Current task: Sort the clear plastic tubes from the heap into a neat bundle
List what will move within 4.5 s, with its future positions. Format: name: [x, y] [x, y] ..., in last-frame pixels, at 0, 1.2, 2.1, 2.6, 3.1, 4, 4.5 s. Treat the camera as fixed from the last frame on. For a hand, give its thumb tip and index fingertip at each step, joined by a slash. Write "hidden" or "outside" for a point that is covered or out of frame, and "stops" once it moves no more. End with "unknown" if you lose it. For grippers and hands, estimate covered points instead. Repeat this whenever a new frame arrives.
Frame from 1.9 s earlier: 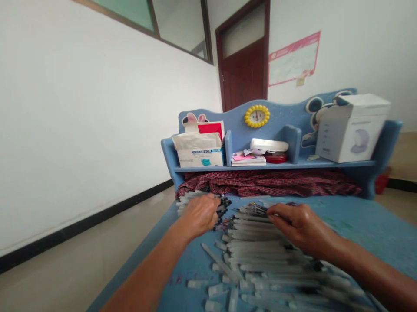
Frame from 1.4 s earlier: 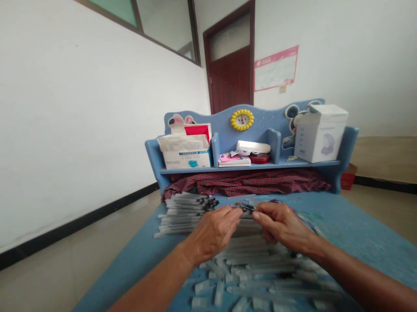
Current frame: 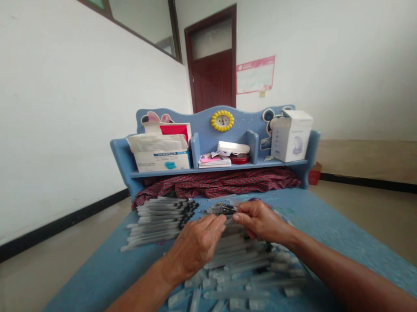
clear plastic tube: [229, 221] [227, 221] [206, 212] [192, 212] [229, 195] hidden hidden
left hand: [223, 228]/[226, 225] [222, 225]/[228, 222] [205, 210]/[208, 213] [197, 196]/[195, 195] [231, 182]/[231, 183] [231, 242]/[229, 243] [230, 269]/[222, 260]
right hand: [231, 217]/[239, 223] [252, 198]/[255, 206] [257, 181]/[260, 192] [243, 204]/[250, 213] [228, 219]/[236, 237] [254, 208]/[261, 215] [255, 207]/[264, 215]

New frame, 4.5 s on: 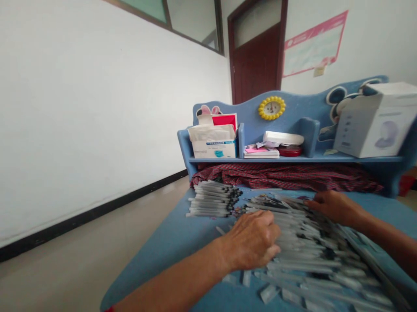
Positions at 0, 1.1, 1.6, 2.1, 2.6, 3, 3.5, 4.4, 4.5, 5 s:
left hand: [280, 252]/[272, 242] [204, 218]/[208, 219] [229, 213]/[230, 216] [277, 204]/[282, 206] [272, 206]/[279, 209] [277, 210]/[282, 213] [275, 208]/[281, 209] [275, 210]/[278, 214] stops
right hand: [306, 202]/[318, 212] [310, 201]/[315, 210] [300, 198]/[309, 212] [305, 188]/[311, 208] [300, 194]/[306, 213] [301, 202]/[307, 210] [300, 198]/[307, 209] [299, 198]/[301, 208] [299, 200]/[305, 210] [299, 204]/[302, 208]

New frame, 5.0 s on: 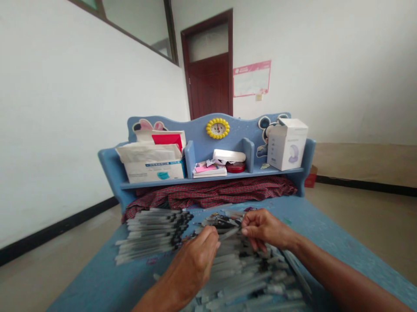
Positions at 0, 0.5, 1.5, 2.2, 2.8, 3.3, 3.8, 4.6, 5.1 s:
clear plastic tube: [228, 234] [227, 234] [226, 231] [198, 216] [206, 231] [187, 222] [107, 188] hidden hidden
left hand: [217, 244]/[223, 247] [216, 243]/[218, 255] [215, 241]/[221, 243] [194, 224]/[195, 228] [209, 223]/[209, 219] [187, 207]/[190, 204] [132, 171]/[128, 173] [208, 234]/[214, 232] [151, 261]/[158, 263]
right hand: [240, 232]/[245, 233] [245, 228]/[247, 226] [241, 219]/[248, 231] [255, 202]/[257, 208] [234, 234]/[241, 241] [186, 258]/[193, 276] [176, 304]/outside [251, 213]/[259, 221] [250, 213]/[254, 222]

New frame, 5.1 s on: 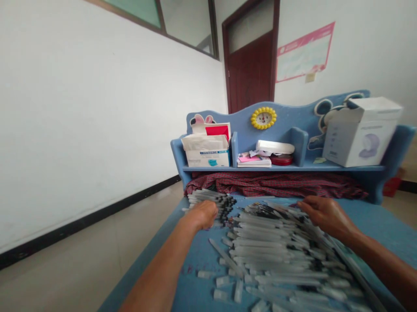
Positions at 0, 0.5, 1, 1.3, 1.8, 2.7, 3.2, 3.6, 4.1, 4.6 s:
left hand: [207, 223]/[212, 225] [213, 220]/[217, 225] [218, 219]/[222, 220] [243, 215]/[247, 217] [266, 225]/[271, 225] [266, 223]/[273, 219] [267, 224]/[274, 220] [266, 224]/[272, 220] stops
right hand: [297, 203]/[301, 213] [297, 205]/[300, 216] [293, 207]/[295, 216] [284, 214]/[295, 229] [279, 222]/[284, 228] [276, 217]/[283, 226] [279, 222]/[281, 221] [304, 207]/[302, 210] [299, 201]/[305, 213] [286, 215]/[291, 225]

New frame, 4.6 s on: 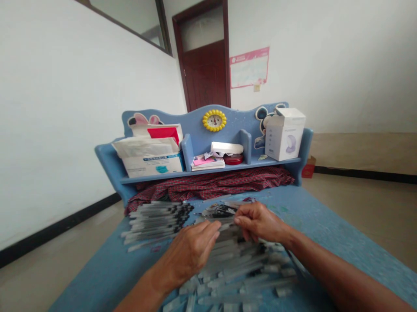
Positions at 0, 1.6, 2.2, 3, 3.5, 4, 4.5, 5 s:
clear plastic tube: [225, 226] [156, 163] hidden hidden hidden hidden hidden hidden
left hand: [215, 234]/[221, 228] [159, 143]/[162, 149] [221, 226]/[221, 228] [206, 228]/[209, 231] [211, 223]/[218, 215] [153, 242]/[162, 243] [161, 238]/[164, 242] [198, 218]/[203, 215]
right hand: [235, 218]/[240, 226] [197, 284]/[209, 302] [247, 206]/[256, 213] [247, 202]/[253, 213] [246, 208]/[249, 216] [245, 211]/[247, 218] [244, 212]/[250, 221] [239, 214]/[247, 224]

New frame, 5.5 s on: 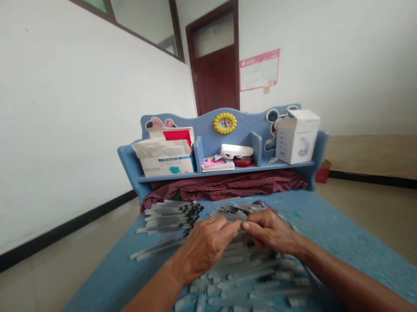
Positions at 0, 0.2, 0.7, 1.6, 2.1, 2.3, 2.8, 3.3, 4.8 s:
clear plastic tube: [240, 225] [239, 226] [238, 229] [238, 226] [237, 226] [238, 224] [237, 226] [240, 228] [222, 214]
left hand: [234, 235]/[240, 228] [233, 233]/[237, 224] [233, 234]/[230, 239] [232, 231]/[231, 236] [232, 232]/[231, 236] [231, 231]/[229, 235] [231, 232]/[230, 236] [233, 234]/[232, 238] [224, 207]/[224, 204]
right hand: [243, 225]/[257, 241] [243, 224]/[256, 238] [244, 232]/[250, 234] [242, 226]/[247, 227] [242, 222]/[251, 233] [247, 223]/[251, 222] [266, 213]/[267, 215] [252, 214]/[264, 225] [230, 252]/[243, 258]

